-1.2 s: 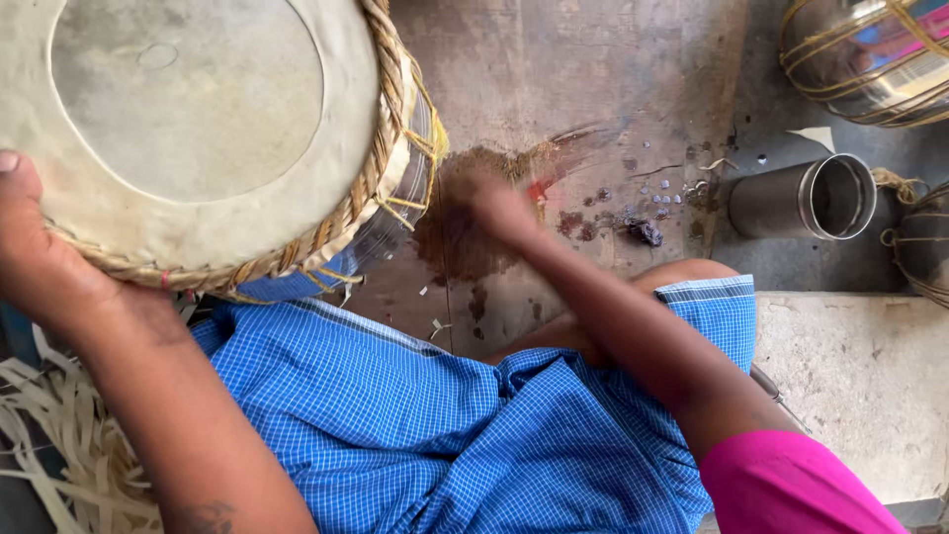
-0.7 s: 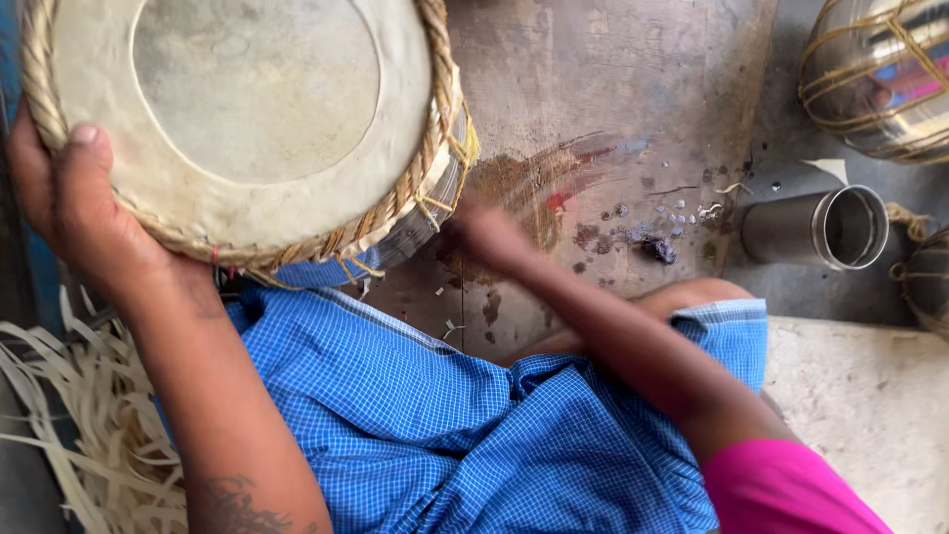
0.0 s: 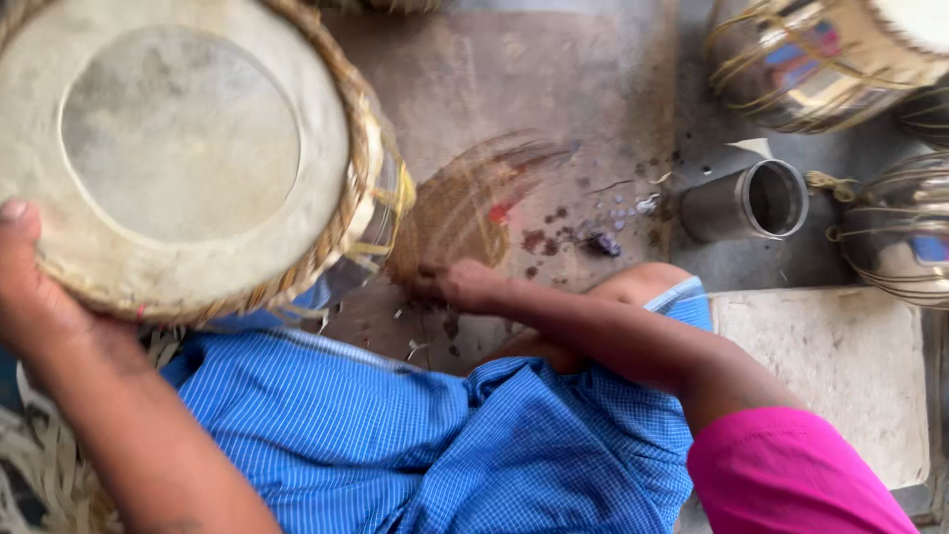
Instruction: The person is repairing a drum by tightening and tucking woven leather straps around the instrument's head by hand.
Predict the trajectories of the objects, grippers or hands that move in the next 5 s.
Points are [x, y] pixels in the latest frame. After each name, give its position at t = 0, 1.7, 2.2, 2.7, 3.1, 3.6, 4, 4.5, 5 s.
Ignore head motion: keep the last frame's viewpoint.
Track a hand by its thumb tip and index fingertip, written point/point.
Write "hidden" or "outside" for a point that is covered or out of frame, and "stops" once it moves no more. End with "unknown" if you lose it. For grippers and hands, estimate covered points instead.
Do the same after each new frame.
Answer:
steel drum with hide head and braided rim: [193, 163] hidden hidden hidden [455, 210] [453, 196] [448, 163] [438, 158] [471, 167]
crumpled grey-purple rag: [426, 286] [684, 164] [671, 205] stops
right hand: [434, 286]/[418, 282] [680, 176]/[678, 164] [656, 178]/[676, 142] [569, 209]/[556, 188] [647, 169]/[591, 171] [606, 191]/[581, 182] [610, 179]/[579, 184] [606, 184]/[584, 186] [599, 194]/[584, 191]

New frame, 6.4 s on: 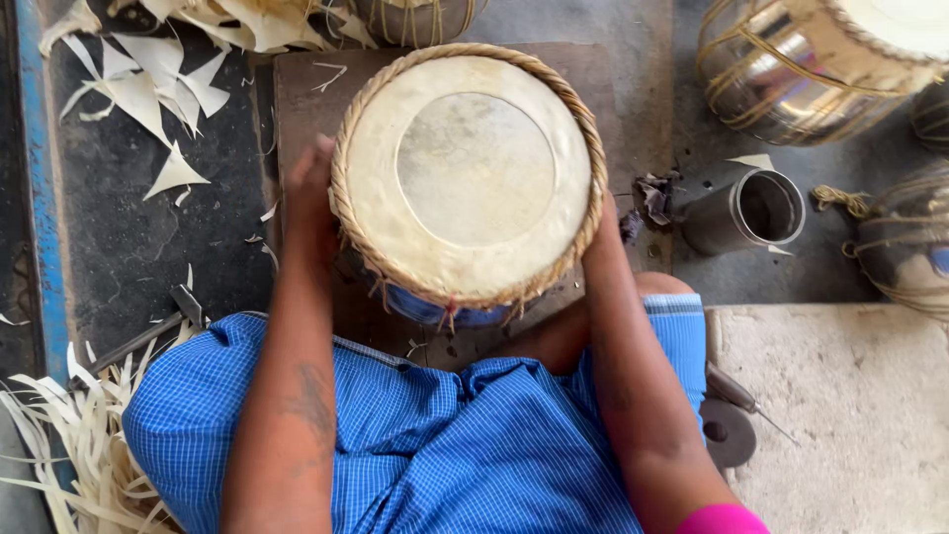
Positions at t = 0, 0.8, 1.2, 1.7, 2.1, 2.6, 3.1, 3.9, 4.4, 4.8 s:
steel drum with hide head and braided rim: [469, 185] [420, 155] [427, 163] [442, 173] [478, 197] [480, 207] stops
left hand: [321, 132]/[341, 133] [324, 127]/[337, 147] [324, 126]/[339, 145] [323, 118]/[336, 140] [248, 215]/[237, 208] [331, 317]/[326, 309] [412, 361]/[391, 352] [379, 327]/[371, 315] [483, 360]/[428, 266] [520, 370]/[478, 283]
right hand: [586, 155]/[567, 149] [579, 164]/[560, 160] [579, 157]/[559, 154] [571, 154]/[553, 152] [568, 163]/[552, 164] [568, 161]/[547, 166] [567, 160]/[550, 169] [607, 168]/[602, 163] [598, 170]/[592, 168] [590, 166]/[583, 165]

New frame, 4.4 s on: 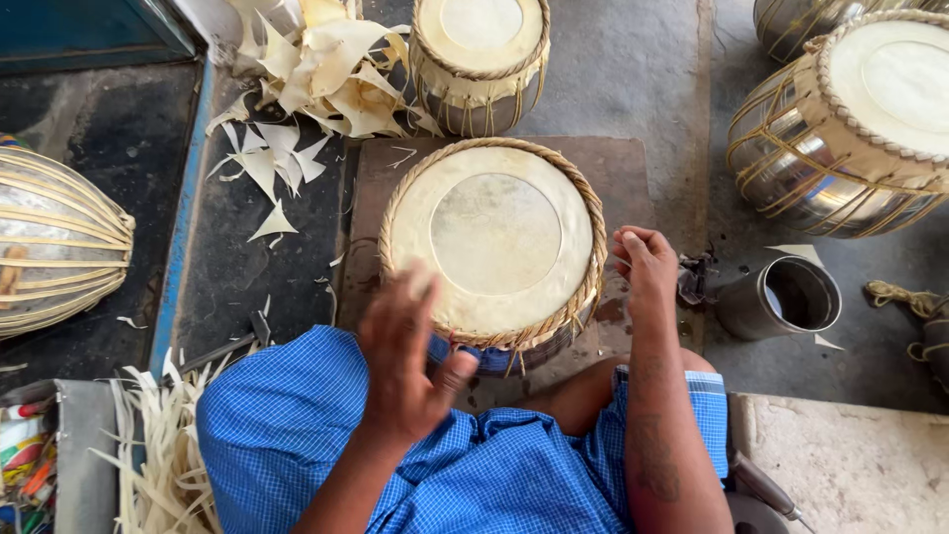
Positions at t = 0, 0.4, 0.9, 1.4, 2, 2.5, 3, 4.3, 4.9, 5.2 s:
small dark purple cloth wad: hidden hidden hidden hidden hidden hidden hidden [824, 282] [825, 275] [858, 266]
left hand: [462, 361]/[434, 281] [507, 390]/[479, 306] [509, 376]/[483, 306] [502, 356]/[479, 298] [510, 355]/[484, 294] [502, 352]/[462, 280] [498, 351]/[473, 272] [440, 273]/[410, 217] [440, 270]/[416, 221] [440, 267]/[417, 219]
right hand: [629, 238]/[623, 236] [622, 235]/[617, 233] [620, 234]/[615, 232] [619, 234]/[613, 233] [618, 235]/[613, 234] [618, 240]/[613, 239] [703, 248]/[704, 247] [824, 283]/[830, 267] [819, 284]/[824, 265] [864, 250]/[846, 246]

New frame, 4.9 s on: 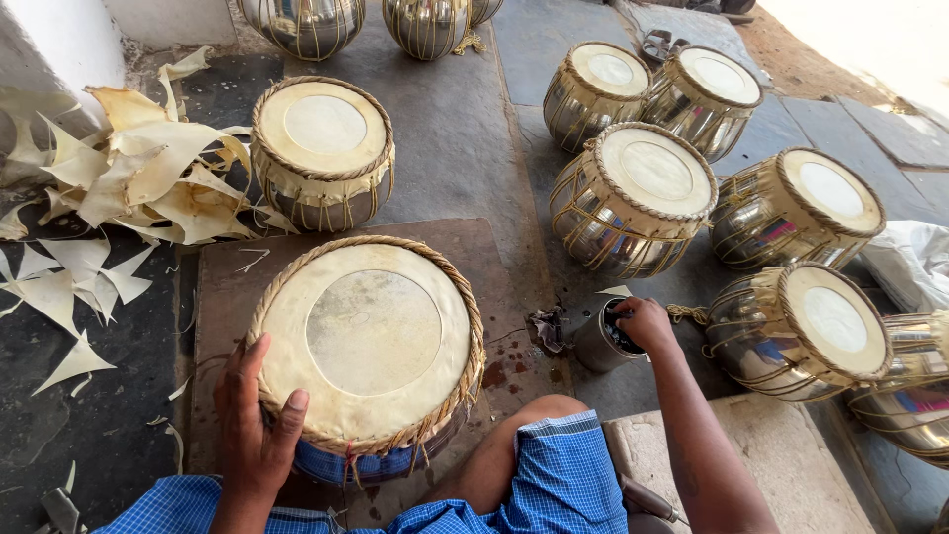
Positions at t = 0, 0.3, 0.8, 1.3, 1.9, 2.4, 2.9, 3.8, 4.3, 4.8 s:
small dark purple cloth wad: [618, 314] [637, 307] [653, 284] [577, 297] [336, 432] [429, 395] [404, 441] [340, 433] [365, 429] [489, 373]
left hand: [303, 394]/[263, 343] [302, 392]/[264, 339] [298, 395]/[257, 343] [302, 386]/[260, 336] [290, 384]/[249, 336] [285, 385]/[251, 336] [287, 386]/[250, 338] [270, 324]/[252, 290] stops
right hand: [618, 323]/[617, 308] [639, 295]/[628, 293] [650, 283]/[646, 272] [572, 308]/[572, 286] [336, 439]/[321, 421] [420, 401]/[410, 384] [412, 449]/[399, 439] [344, 435]/[325, 428] [362, 443]/[345, 424] [481, 379]/[472, 364]

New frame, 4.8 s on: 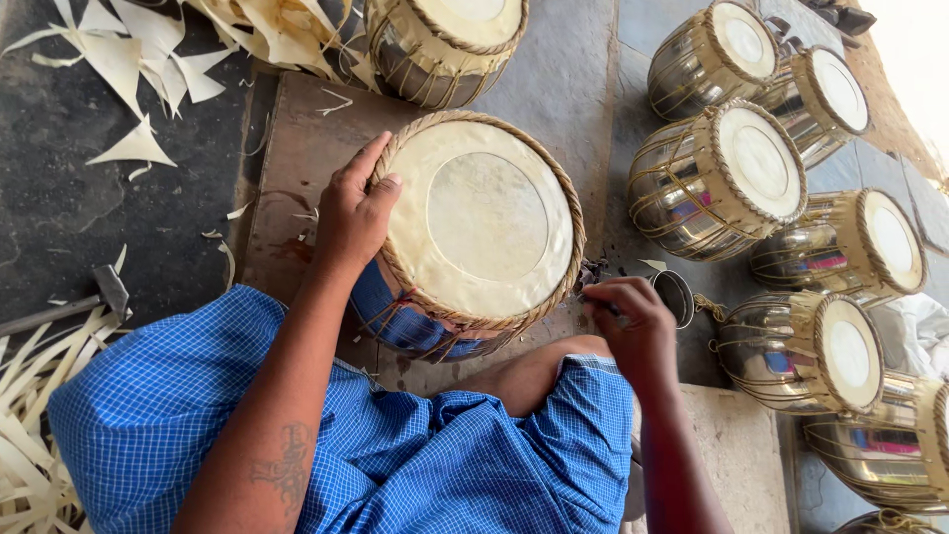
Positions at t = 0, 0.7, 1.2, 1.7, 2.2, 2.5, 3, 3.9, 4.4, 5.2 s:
small dark purple cloth wad: [601, 304] [549, 311] [692, 279] [693, 291] [694, 303] [626, 277] [437, 298] [461, 325] [600, 297] [588, 280]
left hand: [398, 180]/[388, 137] [398, 200]/[381, 150] [390, 194]/[379, 147] [402, 190]/[391, 149] [412, 197]/[388, 151] [414, 203]/[381, 150] [404, 202]/[377, 149] stops
right hand: [587, 307]/[588, 291] [548, 306]/[535, 298] [689, 276]/[691, 263] [653, 314]/[650, 297] [686, 306]/[693, 288] [622, 290]/[622, 258] [448, 303]/[429, 286] [470, 354]/[457, 337] [583, 303]/[594, 284] [600, 275]/[585, 268]

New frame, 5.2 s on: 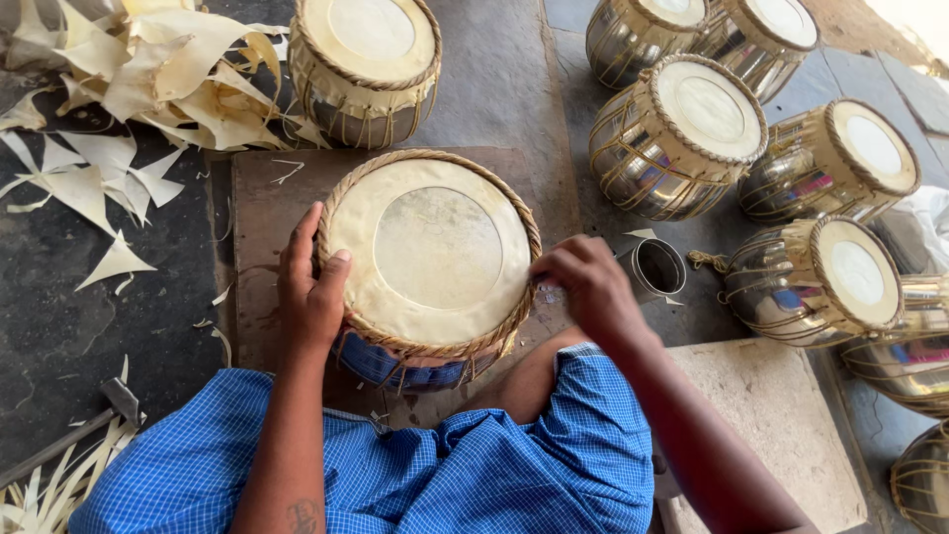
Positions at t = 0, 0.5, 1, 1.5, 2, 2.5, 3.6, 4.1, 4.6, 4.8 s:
small dark purple cloth wad: [543, 277] [406, 358] [561, 267] [537, 288] [474, 369] [545, 275] [652, 250] [661, 256] [573, 274] [484, 325]
left hand: [342, 254]/[317, 205] [339, 257]/[314, 208] [338, 239]/[306, 202] [352, 269]/[309, 224] [350, 268]/[309, 223] [338, 267]/[305, 223] [342, 265]/[301, 224] [344, 257]/[306, 217] [333, 263]/[297, 222] [337, 263]/[300, 223]
right hand: [554, 270]/[536, 268] [423, 362]/[399, 341] [553, 278]/[551, 261] [527, 298]/[524, 279] [479, 373]/[465, 363] [542, 282]/[545, 266] [646, 255]/[651, 237] [660, 258]/[665, 245] [584, 283]/[577, 261] [484, 332]/[471, 316]

